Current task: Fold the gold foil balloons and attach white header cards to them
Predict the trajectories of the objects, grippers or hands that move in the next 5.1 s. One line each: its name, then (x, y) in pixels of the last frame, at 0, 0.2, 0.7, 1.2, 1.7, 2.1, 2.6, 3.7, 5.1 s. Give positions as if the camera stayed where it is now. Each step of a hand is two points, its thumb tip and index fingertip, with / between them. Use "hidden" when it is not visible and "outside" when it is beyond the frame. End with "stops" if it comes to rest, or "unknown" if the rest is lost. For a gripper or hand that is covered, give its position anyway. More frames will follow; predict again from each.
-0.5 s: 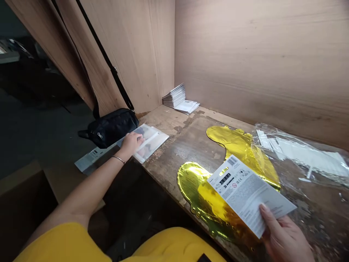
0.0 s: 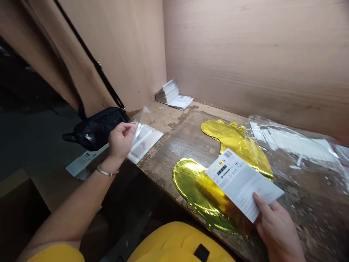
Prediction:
white printed header card: (244, 183) (285, 184) (278, 207) (253, 214) (246, 211) (262, 194) (243, 192) (234, 187) (236, 181)
clear plastic sleeve: (139, 131) (213, 177) (226, 188) (224, 186) (223, 190) (229, 175) hidden (236, 197) (235, 191)
left hand: (135, 127)/(137, 127) (200, 177)/(202, 179) (214, 188)/(214, 189) (215, 193)/(224, 178) (210, 195)/(222, 186) (219, 173)/(223, 151) (236, 186)/(230, 178) (238, 199)/(236, 193) (223, 171)/(215, 158)
right hand: (250, 187)/(248, 186) (302, 199)/(299, 194) (297, 221)/(290, 221) (269, 221)/(261, 221) (263, 216)/(257, 218) (282, 209)/(268, 201) (262, 217)/(251, 207) (251, 217)/(248, 231) (256, 201)/(259, 213)

